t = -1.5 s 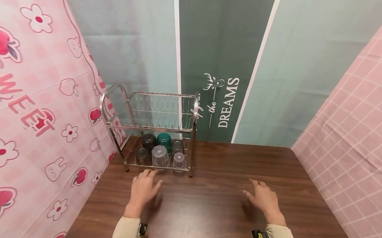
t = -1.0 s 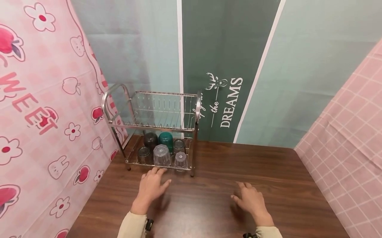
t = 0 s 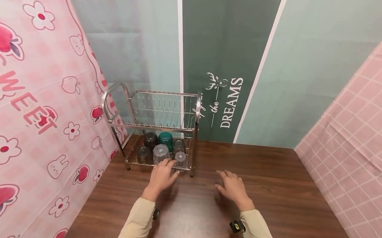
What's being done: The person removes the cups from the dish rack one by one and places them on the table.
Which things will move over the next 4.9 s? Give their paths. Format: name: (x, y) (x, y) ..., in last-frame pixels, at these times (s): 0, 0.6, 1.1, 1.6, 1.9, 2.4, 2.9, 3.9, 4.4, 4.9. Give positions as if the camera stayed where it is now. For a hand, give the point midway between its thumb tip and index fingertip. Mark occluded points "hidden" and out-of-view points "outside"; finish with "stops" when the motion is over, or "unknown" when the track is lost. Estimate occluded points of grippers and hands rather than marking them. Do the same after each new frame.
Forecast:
small clear cup: (180, 160) (180, 160) (180, 160) (180, 160) (182, 160) (182, 159) (181, 157) (181, 165) (188, 169) (194, 172)
left hand: (180, 168) (183, 164) (185, 161) (188, 158) (189, 157) (189, 157) (186, 155) (185, 163) (188, 166) (192, 169)
right hand: (221, 180) (213, 176) (207, 174) (202, 172) (201, 172) (202, 171) (203, 168) (205, 173) stops

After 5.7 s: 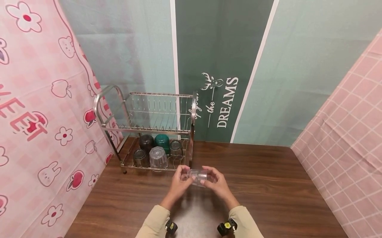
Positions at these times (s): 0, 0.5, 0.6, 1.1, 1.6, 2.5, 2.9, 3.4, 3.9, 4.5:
small clear cup: (198, 177) (198, 177) (198, 177) (202, 171) (204, 165) (205, 159) stops
left hand: (196, 175) (196, 175) (195, 174) (189, 166) (186, 160) (185, 153) (186, 152) (186, 150) stops
right hand: (206, 176) (207, 177) (207, 176) (210, 170) (210, 164) (209, 157) (208, 154) (207, 154) (205, 155) (204, 156)

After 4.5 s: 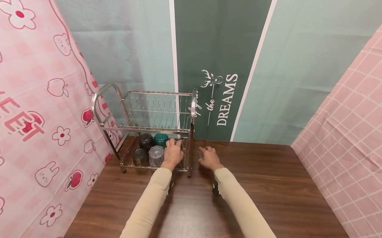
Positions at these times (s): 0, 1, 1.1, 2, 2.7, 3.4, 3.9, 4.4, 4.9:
tall smoky gray cup: (178, 147) (178, 144) (178, 144) (180, 149) (180, 153) (181, 158) (180, 163) (181, 168) (186, 172)
left hand: (184, 146) (186, 142) (186, 141) (187, 148) (186, 152) (184, 154) (181, 158) (180, 162) (184, 165)
right hand: (204, 155) (203, 151) (203, 152) (204, 158) (204, 160) (202, 163) (201, 167) (201, 172) (202, 173)

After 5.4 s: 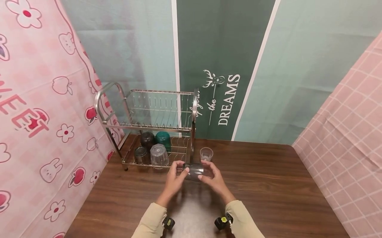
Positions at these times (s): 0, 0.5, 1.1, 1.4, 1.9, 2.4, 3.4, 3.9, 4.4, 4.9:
tall smoky gray cup: (192, 171) (195, 172) (201, 170) (206, 167) (212, 165) (216, 163) (220, 161) (221, 160) (221, 159) (222, 156)
left hand: (189, 168) (188, 165) (191, 168) (187, 168) (182, 168) (177, 166) (170, 162) (168, 159) (165, 155) (167, 151)
right hand: (204, 171) (205, 171) (209, 169) (214, 166) (219, 163) (221, 161) (224, 160) (225, 159) (225, 156) (225, 154)

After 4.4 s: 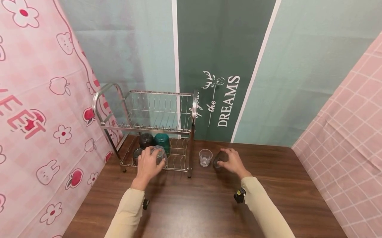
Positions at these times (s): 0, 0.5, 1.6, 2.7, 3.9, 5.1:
large clear faceted cup: (158, 157) (158, 157) (158, 157) (159, 157) (163, 159) (172, 167)
right hand: (224, 157) (225, 155) (221, 154) (220, 151) (219, 163) (215, 169)

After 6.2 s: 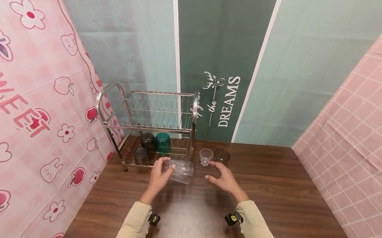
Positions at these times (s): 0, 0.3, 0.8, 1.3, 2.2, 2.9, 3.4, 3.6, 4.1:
large clear faceted cup: (179, 171) (181, 172) (185, 174) (189, 175) (192, 174) (200, 175) (210, 173) (214, 172) (221, 171)
left hand: (175, 164) (176, 166) (180, 168) (183, 169) (184, 167) (186, 167) (178, 165) (174, 164) (166, 161)
right hand: (211, 171) (210, 172) (207, 175) (205, 173) (204, 173) (211, 174) (220, 172) (224, 171) (230, 171)

